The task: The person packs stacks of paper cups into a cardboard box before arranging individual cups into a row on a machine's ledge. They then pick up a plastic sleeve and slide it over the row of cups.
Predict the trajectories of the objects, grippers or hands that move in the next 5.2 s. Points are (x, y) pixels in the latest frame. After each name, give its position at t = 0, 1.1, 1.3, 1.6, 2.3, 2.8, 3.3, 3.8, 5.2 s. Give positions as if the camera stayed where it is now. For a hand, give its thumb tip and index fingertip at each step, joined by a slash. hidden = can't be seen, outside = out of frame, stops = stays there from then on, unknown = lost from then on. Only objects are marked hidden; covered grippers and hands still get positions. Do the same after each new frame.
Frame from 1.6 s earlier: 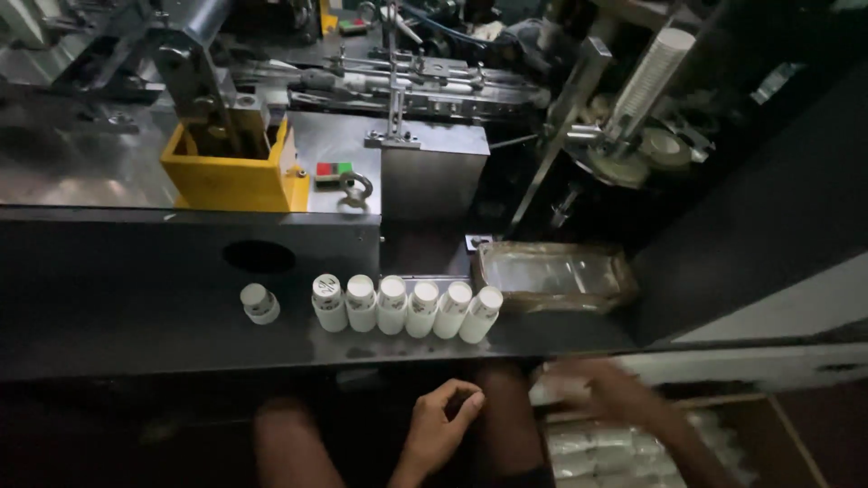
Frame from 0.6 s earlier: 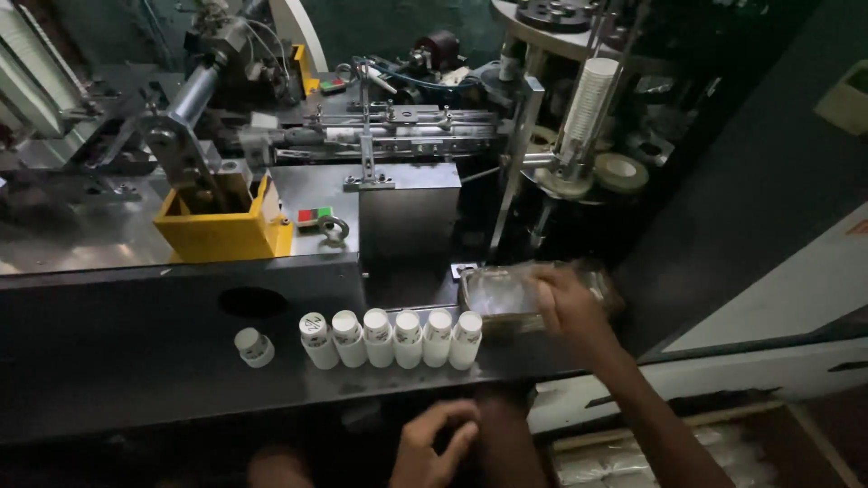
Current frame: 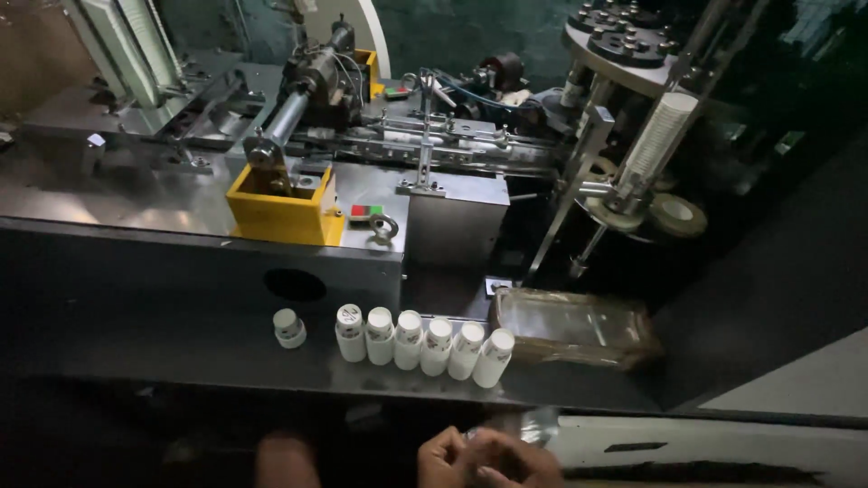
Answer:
stack of white paper cups: (494, 358) (494, 358) (482, 381) (494, 388) (524, 465) hidden hidden hidden hidden
clear plastic sleeve: (522, 430) (490, 377) (484, 381) (497, 388) (524, 460) hidden hidden hidden hidden
clear plastic sleeve: hidden hidden hidden hidden hidden (537, 317) (533, 356) (467, 456) (467, 366)
left hand: (476, 434)/(464, 451) (477, 361)/(477, 360) (467, 377)/(456, 378) (455, 395)/(455, 394) (510, 476)/(506, 463) (508, 468)/(506, 456) (480, 416)/(443, 360) (465, 435)/(455, 454) (444, 378)/(439, 383)
right hand: (494, 456)/(493, 422) (513, 340)/(499, 338) (496, 368)/(490, 364) (491, 389)/(484, 380) (522, 460)/(520, 433) (557, 317)/(552, 314) (523, 389)/(516, 377) (483, 448)/(483, 424) (475, 365)/(474, 361)

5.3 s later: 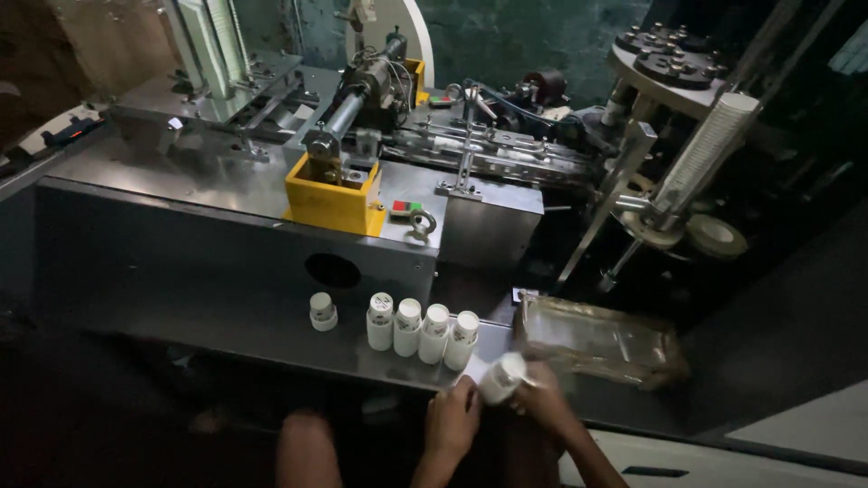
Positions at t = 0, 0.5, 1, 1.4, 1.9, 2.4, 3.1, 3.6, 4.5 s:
stack of white paper cups: (503, 378) (533, 469) (561, 478) hidden hidden hidden hidden hidden hidden
clear plastic sleeve: (505, 380) (527, 455) (561, 475) hidden hidden hidden hidden hidden hidden
clear plastic sleeve: hidden hidden hidden (569, 332) (552, 333) (501, 410) (480, 423) (482, 398) (485, 357)
left hand: (476, 389)/(470, 387) (514, 419)/(519, 422) (538, 468)/(539, 454) (531, 454)/(530, 445) (498, 415)/(482, 375) (496, 412)/(491, 421) (457, 396)/(456, 421) (503, 416)/(491, 418) (445, 341)/(443, 344)
right hand: (506, 377)/(504, 376) (510, 405)/(500, 411) outside/(555, 452) (584, 349)/(580, 339) (565, 356)/(562, 342) (518, 430)/(517, 403) (515, 432)/(516, 417) (510, 463)/(501, 450) (476, 315)/(465, 317)

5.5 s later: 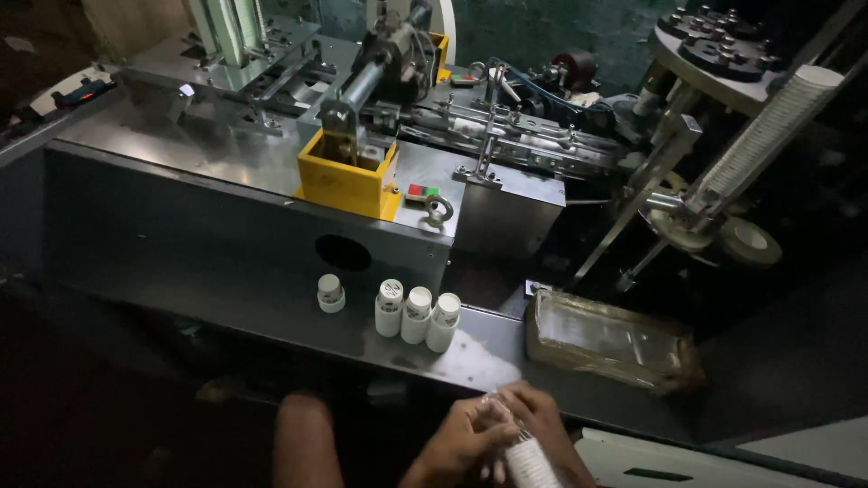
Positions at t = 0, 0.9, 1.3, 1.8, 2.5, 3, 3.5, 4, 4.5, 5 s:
stack of white paper cups: (529, 462) (456, 467) (446, 453) stops
clear plastic sleeve: (523, 453) (454, 455) (446, 454) stops
left hand: (503, 415)/(510, 426) (464, 440)/(450, 436) (446, 426)/(435, 435) (447, 423)/(443, 430) (446, 427)/(445, 428) (447, 427)/(443, 432) stops
right hand: (496, 401)/(490, 404) (440, 450)/(443, 439) (431, 452)/(436, 434) (434, 450)/(451, 446) (436, 453)/(448, 442) (433, 456)/(450, 449) (436, 455)/(450, 449) (434, 456)/(450, 448) (436, 458)/(452, 452) (435, 451)/(449, 449)

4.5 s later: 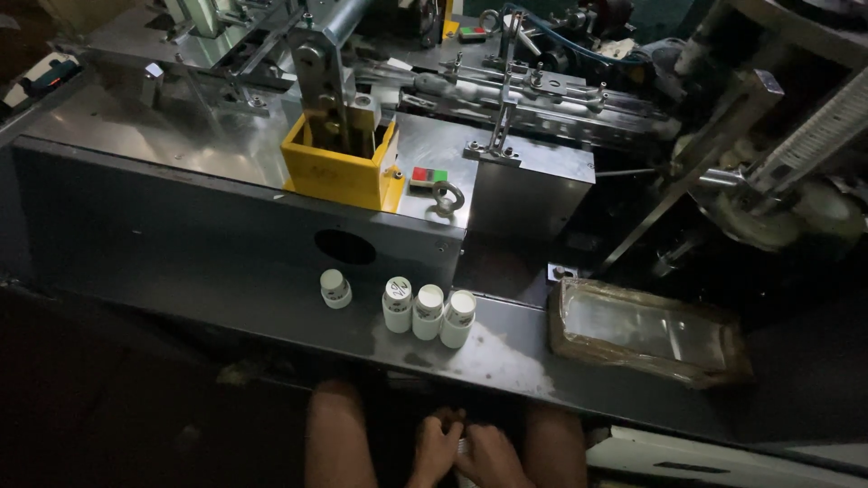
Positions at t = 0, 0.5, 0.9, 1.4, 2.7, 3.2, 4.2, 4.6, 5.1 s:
stack of white paper cups: (464, 450) (464, 450) (464, 450) (464, 451) (465, 454) (465, 452) (466, 473) (468, 481) (468, 482)
clear plastic sleeve: (464, 450) (464, 450) (464, 450) (464, 451) (465, 454) (465, 452) (466, 473) (468, 481) (468, 482)

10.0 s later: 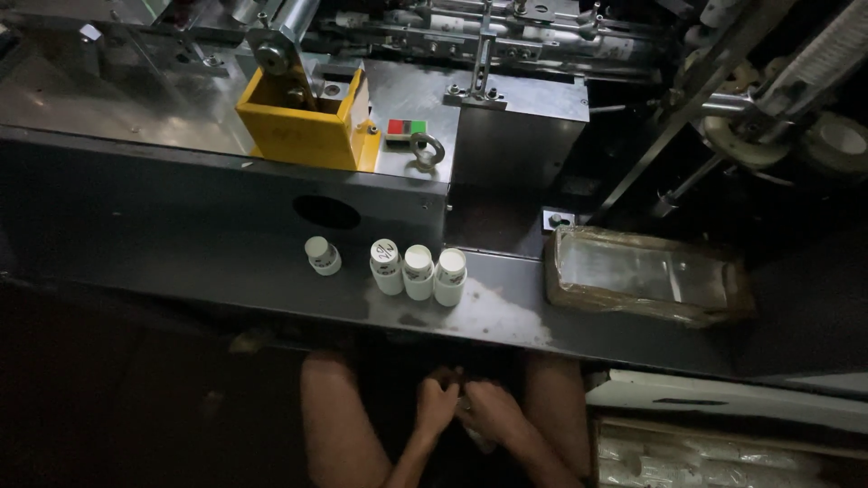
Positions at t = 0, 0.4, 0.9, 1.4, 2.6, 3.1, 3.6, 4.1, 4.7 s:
left hand: (459, 373)/(457, 379) (460, 374)/(456, 380) (460, 374)/(458, 375) (467, 368)/(462, 372) stops
right hand: (460, 412)/(471, 403) (457, 411)/(471, 402) (457, 408)/(472, 400) (461, 402)/(473, 396) stops

